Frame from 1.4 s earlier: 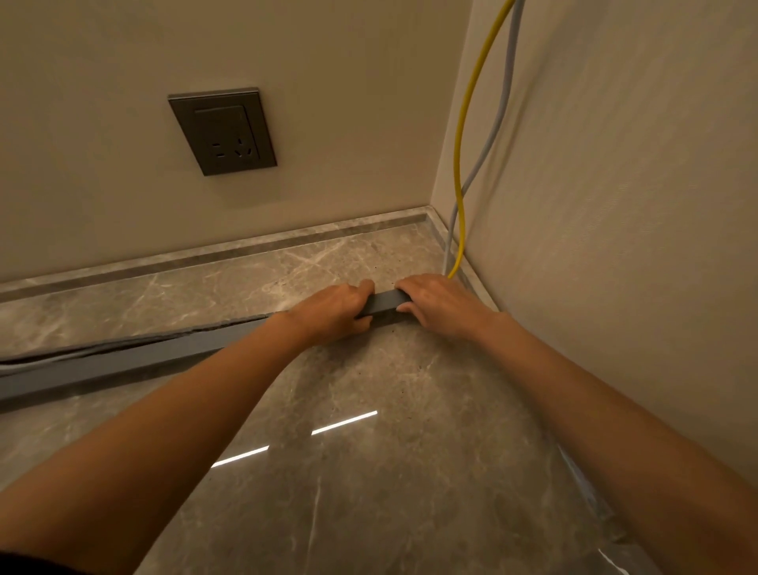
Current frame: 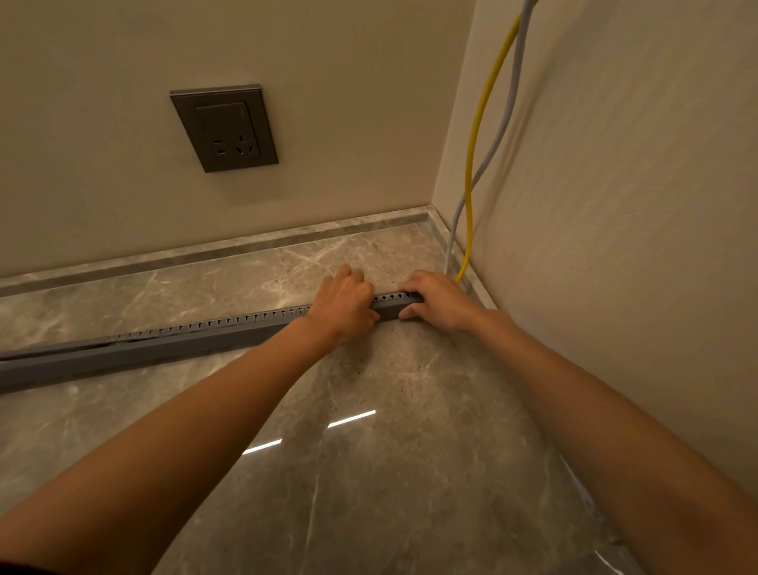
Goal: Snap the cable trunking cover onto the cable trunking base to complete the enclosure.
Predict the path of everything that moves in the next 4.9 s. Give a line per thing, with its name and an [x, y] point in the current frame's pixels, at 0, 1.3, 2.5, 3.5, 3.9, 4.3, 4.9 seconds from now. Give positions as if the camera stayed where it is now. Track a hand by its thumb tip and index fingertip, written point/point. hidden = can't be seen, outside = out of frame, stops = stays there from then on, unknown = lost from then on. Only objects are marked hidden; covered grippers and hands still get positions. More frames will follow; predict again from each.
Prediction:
gray slotted cable trunking with cover: [213, 337] [217, 333] [168, 347] [162, 346] [162, 346] [149, 348] [100, 357]
left hand: [377, 305]/[366, 287] [373, 316]/[360, 297] [319, 333]/[313, 310] [310, 320]/[305, 305] [300, 328]/[291, 308] [276, 327]/[274, 307] [220, 345]/[213, 326]
right hand: [397, 314]/[397, 297] [427, 310]/[404, 282] [352, 323]/[358, 300] [326, 321]/[330, 309] [326, 323]/[331, 300] [299, 327]/[300, 309] [266, 333]/[274, 312]

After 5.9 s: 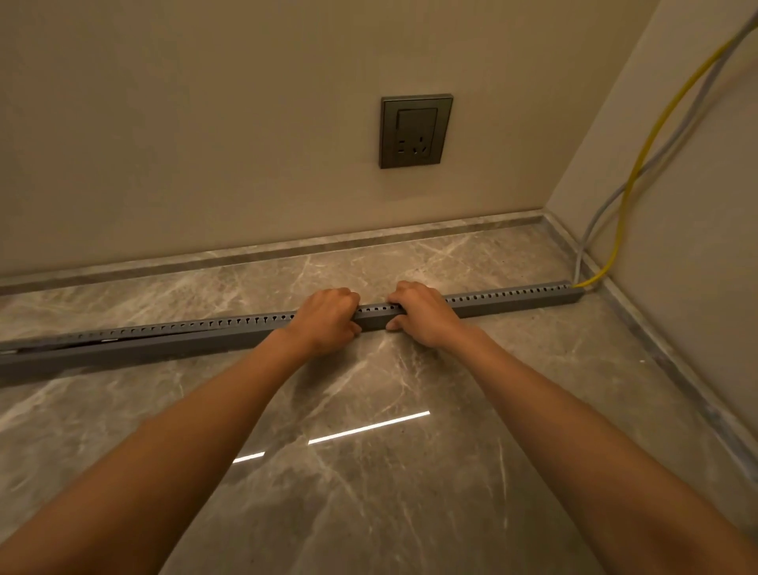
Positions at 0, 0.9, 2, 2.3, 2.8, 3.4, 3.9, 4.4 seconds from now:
gray slotted cable trunking with cover: [261, 330] [257, 328] [281, 326] [284, 325] [257, 327] [246, 329] [225, 329] [219, 332]
left hand: [359, 319]/[352, 305] [314, 326]/[310, 307] [296, 324]/[291, 312] [296, 325]/[291, 311] [246, 327]/[244, 314] [194, 342]/[188, 323] [192, 333]/[184, 327] [115, 346]/[116, 332]
right hand: [386, 323]/[390, 308] [335, 324]/[339, 305] [312, 327]/[313, 314] [313, 327]/[316, 314] [259, 334]/[274, 321] [239, 331]/[251, 318] [211, 334]/[220, 324] [140, 350]/[164, 332]

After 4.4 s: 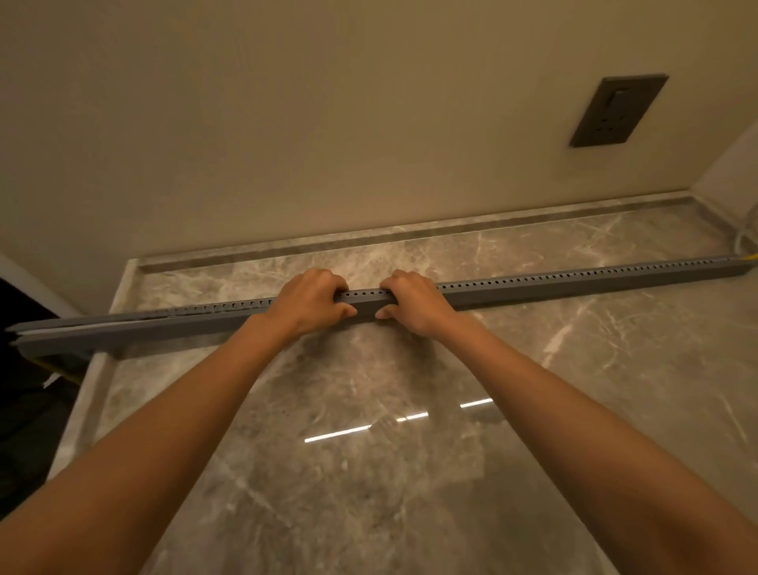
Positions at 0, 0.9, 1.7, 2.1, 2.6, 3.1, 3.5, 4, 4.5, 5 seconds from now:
gray slotted cable trunking with cover: [444, 295] [425, 296] [377, 299] [358, 302] [354, 306] [324, 306] [321, 307] [289, 309] [273, 310] [304, 308]
left hand: [357, 306]/[345, 295] [310, 312]/[303, 299] [267, 312]/[257, 303] [217, 325]/[211, 309] [213, 324]/[211, 312] [163, 327]/[155, 311] [173, 322]/[163, 315] [87, 337]/[91, 319] [85, 332]/[93, 315] [125, 327]/[132, 306]
right hand: [374, 311]/[384, 296] [350, 313]/[358, 300] [275, 319]/[280, 316] [248, 324]/[255, 309] [235, 331]/[243, 313] [177, 332]/[197, 314] [189, 331]/[209, 320] [125, 331]/[145, 321] [112, 331]/[133, 329] [162, 329]/[170, 303]

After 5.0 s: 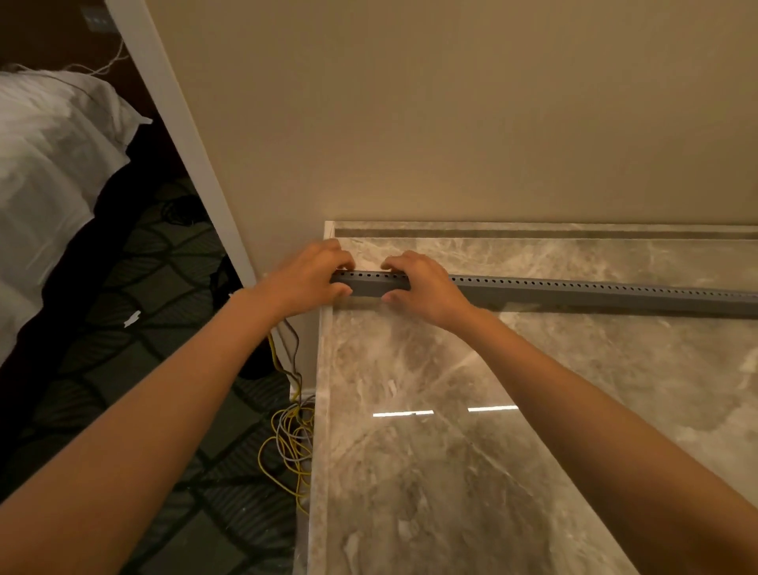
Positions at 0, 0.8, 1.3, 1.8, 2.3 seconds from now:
gray slotted cable trunking with cover: [539, 294] [639, 299] [651, 278] [632, 244] [651, 240]
left hand: [352, 286]/[351, 267] [645, 296]/[643, 280] [640, 279]/[621, 269] [588, 275]/[601, 260] [621, 243]/[608, 242]
right hand: [382, 293]/[382, 270] [685, 310]/[679, 281] [732, 284]/[724, 271] [719, 246]/[707, 246] [714, 242]/[706, 242]

